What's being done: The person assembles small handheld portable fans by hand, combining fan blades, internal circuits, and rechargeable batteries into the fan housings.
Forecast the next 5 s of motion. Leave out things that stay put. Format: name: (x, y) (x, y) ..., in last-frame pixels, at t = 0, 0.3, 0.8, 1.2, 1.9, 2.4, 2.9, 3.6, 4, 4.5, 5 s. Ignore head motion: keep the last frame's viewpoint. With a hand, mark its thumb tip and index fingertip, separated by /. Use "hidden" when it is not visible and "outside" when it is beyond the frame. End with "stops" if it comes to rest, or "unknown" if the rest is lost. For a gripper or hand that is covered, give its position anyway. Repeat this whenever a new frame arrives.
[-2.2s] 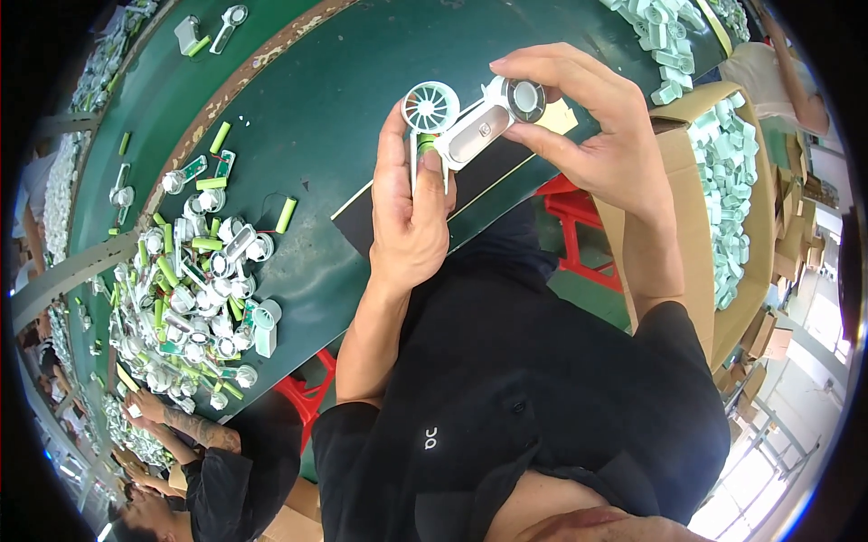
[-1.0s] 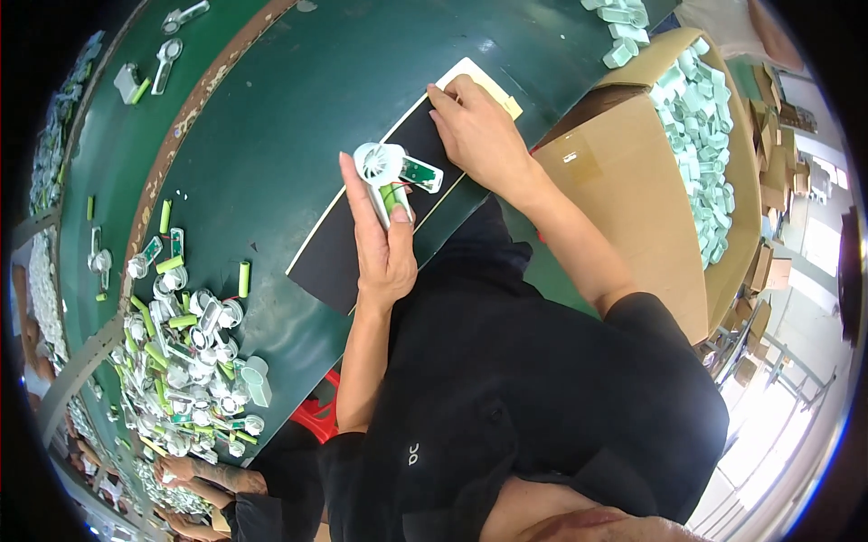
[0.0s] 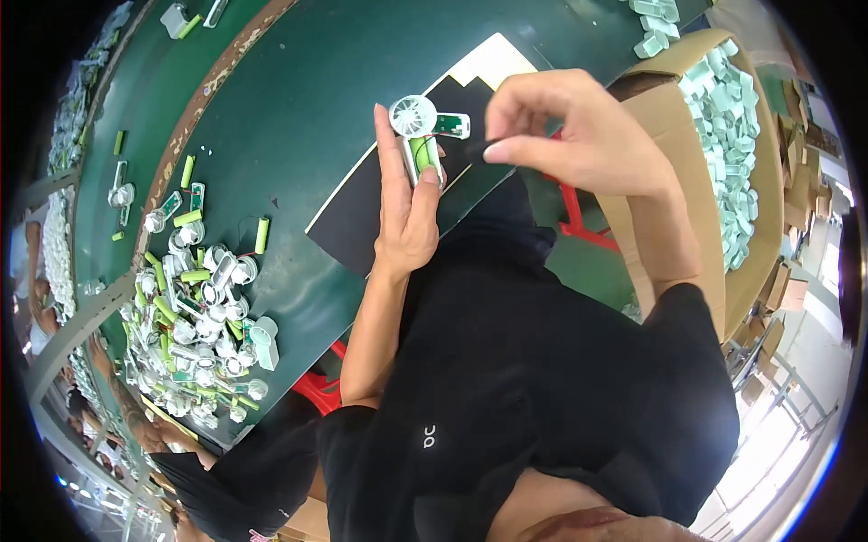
mint fan housing with round grille: (416, 133) (420, 133) (399, 131) (386, 123) (396, 126) (411, 137) (400, 148) (411, 141) (404, 139) (413, 141) (459, 178)
white fan module with circuit board and green battery: (450, 126) hidden hidden hidden (437, 133) (454, 141) (444, 155) (456, 139) (444, 133) (444, 140) (477, 210)
small black foam pad: (479, 153) (449, 169) (426, 176) hidden hidden (413, 165) (419, 165) (426, 164) hidden hidden hidden
left hand: (429, 170)/(377, 110) (443, 174)/(384, 109) (433, 189)/(360, 116) (420, 165)/(350, 116) (410, 160)/(353, 101) (422, 171)/(365, 104) (403, 166)/(393, 121) (397, 167)/(405, 110) (415, 157)/(408, 111) (429, 156)/(393, 109) (461, 190)/(461, 151)
right hand: (500, 136)/(508, 129) (471, 158)/(474, 151) (439, 157)/(445, 151) (427, 149)/(425, 147) (414, 160)/(427, 124) (497, 96)/(490, 92) (470, 119)/(430, 156) (472, 151)/(469, 100) (454, 144)/(457, 104) (447, 144)/(436, 104) (446, 117)/(449, 142)

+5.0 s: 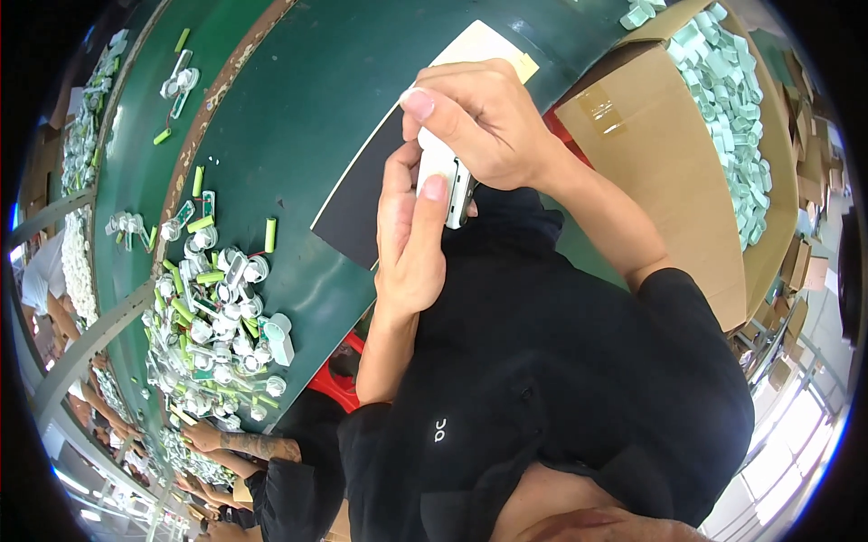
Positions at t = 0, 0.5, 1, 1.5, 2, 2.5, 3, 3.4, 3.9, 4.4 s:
mint fan housing with round grille: (437, 160) (432, 181) (205, 145) (180, 116) (138, 99) (148, 82) (148, 82) hidden hidden hidden
white fan module with circuit board and green battery: (460, 190) (305, 152) (205, 141) (179, 112) (140, 96) (151, 79) (151, 79) hidden hidden hidden
white fan module with circuit board and green battery: hidden hidden (169, 51) (169, 51) (169, 51) (169, 51) (171, 64) (190, 244) (247, 231) (268, 190)
white fan module with circuit board and green battery: hidden hidden (178, 51) (178, 51) (178, 51) (178, 51) (195, 61) (218, 238) (247, 275) (247, 275)
white fan module with circuit board and green battery: hidden hidden (139, 201) (139, 201) (139, 201) (139, 201) (152, 184) (162, 286) hidden hidden
left hand: (439, 171)/(442, 136) (463, 191)/(443, 160) (216, 156)/(231, 144) (187, 123)/(200, 116) (145, 98)/(143, 117) (182, 168)/(153, 151) (151, 203)/(145, 192) (159, 314)/(150, 299) (170, 321)/(167, 287) (173, 278)/(160, 256)
right hand: (408, 102)/(424, 128) (387, 120)/(430, 127) (463, 108)/(461, 108) (462, 118)/(465, 120) (408, 102)/(409, 96) (244, 21)/outside (214, 55)/(192, 40) (211, 228)/(207, 208) (255, 220)/(234, 216) (279, 203)/(267, 172)

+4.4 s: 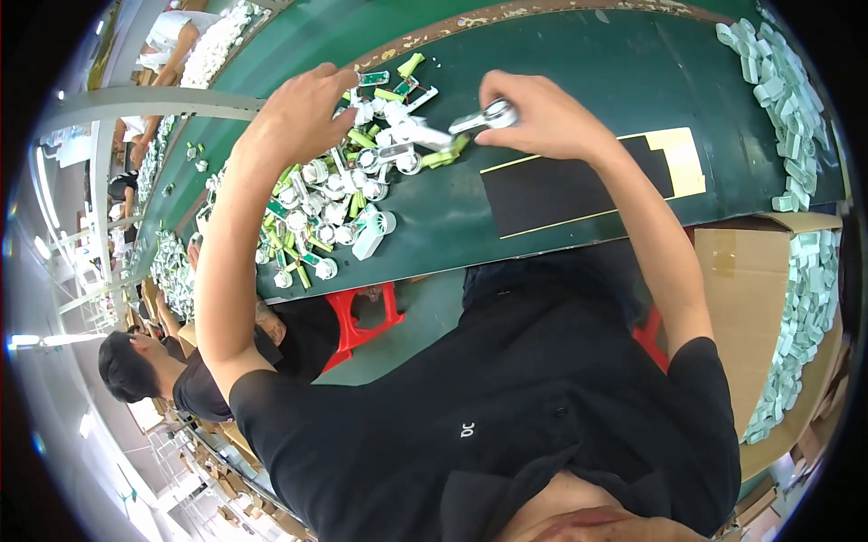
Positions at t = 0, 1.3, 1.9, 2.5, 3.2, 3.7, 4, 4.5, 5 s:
white fan module with circuit board and green battery: (488, 117) (530, 92) (530, 92) (649, 132) (698, 186) (744, 204) (737, 172) (679, 138) (661, 122)
white fan module with circuit board and green battery: (418, 134) (483, 126) (437, 162) stops
white fan module with circuit board and green battery: hidden (363, 100) hidden hidden hidden hidden hidden (481, 96) (481, 96)
mint fan housing with round grille: hidden hidden hidden hidden (728, 35) (700, 39) (610, 92) (608, 103) (608, 103)
left hand: (345, 108)/(347, 85) (371, 78)/(383, 84) (567, 92)/outside (550, 104)/(552, 76) (711, 47)/(707, 15) (678, 33)/(685, 23) (578, 74)/(611, 65) (660, 169)/(669, 131) (663, 157)/(662, 157)
right hand: (485, 133)/(494, 104) (489, 153)/(491, 116) (545, 113)/(526, 60) (662, 170)/(673, 107) (717, 197)/(732, 178) (757, 216)/(782, 205) (749, 185)/(770, 157) (689, 133)/(728, 137) (677, 115)/(710, 129)

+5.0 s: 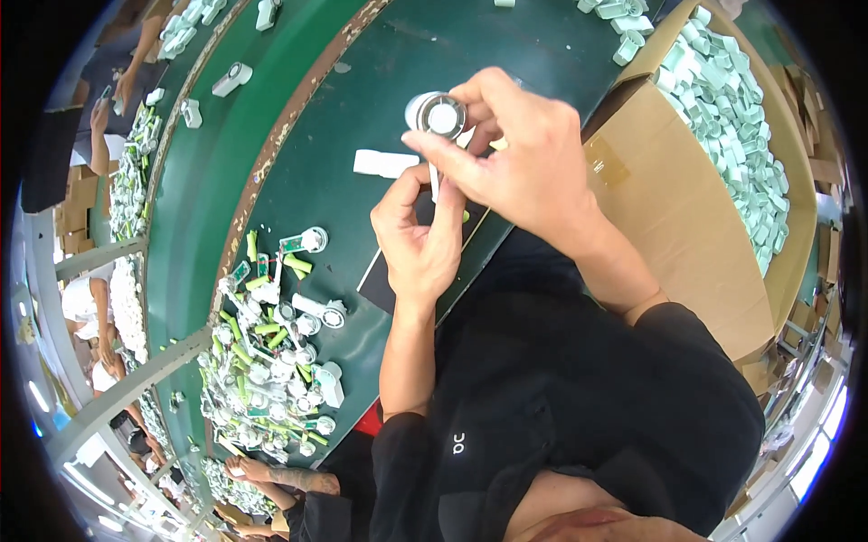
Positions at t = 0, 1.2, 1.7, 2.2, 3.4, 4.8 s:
white fan module with circuit board and green battery: (438, 131) (444, 142) (447, 139) (475, 87) (482, 114) (461, 117)
mint fan housing with round grille: (385, 164) (385, 164) (385, 164) (385, 164) (428, 169) (430, 168)
left hand: (452, 175)/(454, 173) (454, 172)/(456, 181) (457, 169)/(454, 183) (360, 170)/(349, 182) (370, 179)/(440, 142) (438, 193)/(413, 144)
right hand: (425, 133)/(464, 109) (480, 128)/(419, 107) (481, 127)/(441, 105) (516, 103)/(502, 58) (501, 121)/(456, 74) (483, 123)/(448, 81)

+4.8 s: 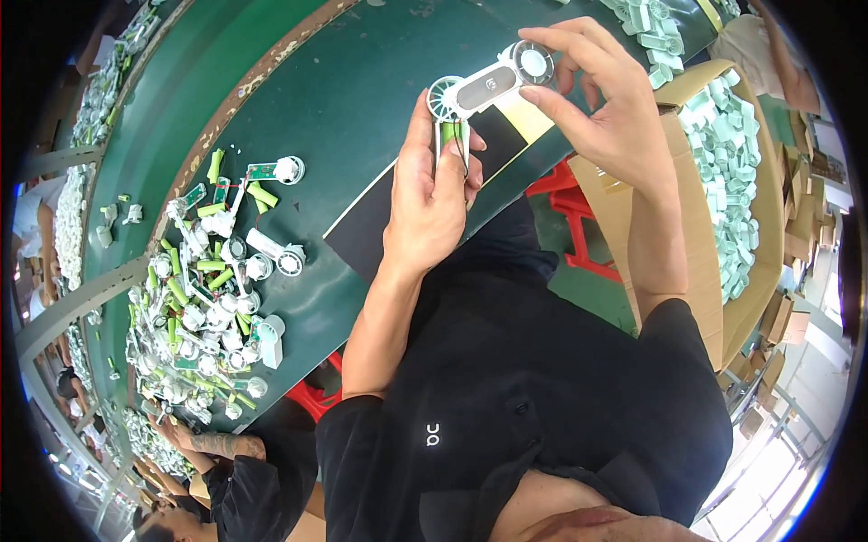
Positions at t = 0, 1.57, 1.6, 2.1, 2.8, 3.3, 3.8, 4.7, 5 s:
white fan module with circuit board and green battery: (502, 77) (451, 155) (451, 155) (465, 140) hidden hidden hidden (455, 142) (474, 147)
mint fan housing with round grille: (450, 119) (418, 159) (417, 158) (427, 149) (420, 149) (408, 141) (394, 134) (417, 142) (433, 148)
small black foam pad: hidden (494, 119) (494, 119) (476, 179) (444, 189) hidden hidden (423, 166) (434, 172)
left hand: (455, 145)/(439, 90) (435, 185)/(384, 135) (435, 185)/(384, 135) (450, 195)/(385, 127) (442, 196)/(381, 131) (441, 188)/(367, 134) (427, 168)/(352, 127) (428, 170)/(386, 116) (438, 178)/(410, 118)
right hand: (534, 88)/(520, 35) (496, 123)/(498, 111) (496, 123)/(498, 111) (497, 175)/(501, 166) (456, 167)/(461, 162) (444, 163)/(443, 162) (422, 159)/(420, 152) (492, 108)/(539, 40) (492, 124)/(468, 127)

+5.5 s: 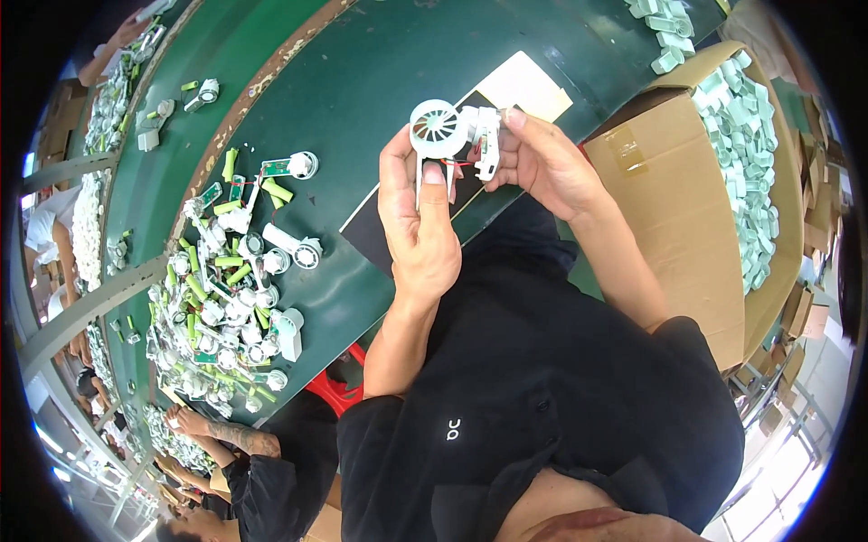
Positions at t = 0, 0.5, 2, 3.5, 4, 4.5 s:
white fan module with circuit board and green battery: (483, 138) (485, 138) (477, 149) hidden (257, 139) (168, 107)
mint fan housing with round grille: (437, 145) (442, 141) (454, 148) (466, 179) (258, 142) (168, 110)
left hand: (435, 160)/(424, 123) (442, 172)/(426, 117) (465, 172)/(425, 116) (489, 192)/(475, 159) (280, 157)/(277, 142) (187, 116)/(190, 113)
right hand: (507, 110)/(478, 137) (498, 138)/(494, 103) (479, 149)/(470, 120) (432, 104)/(477, 135) (504, 136)/(500, 135) (399, 164)/(398, 147)

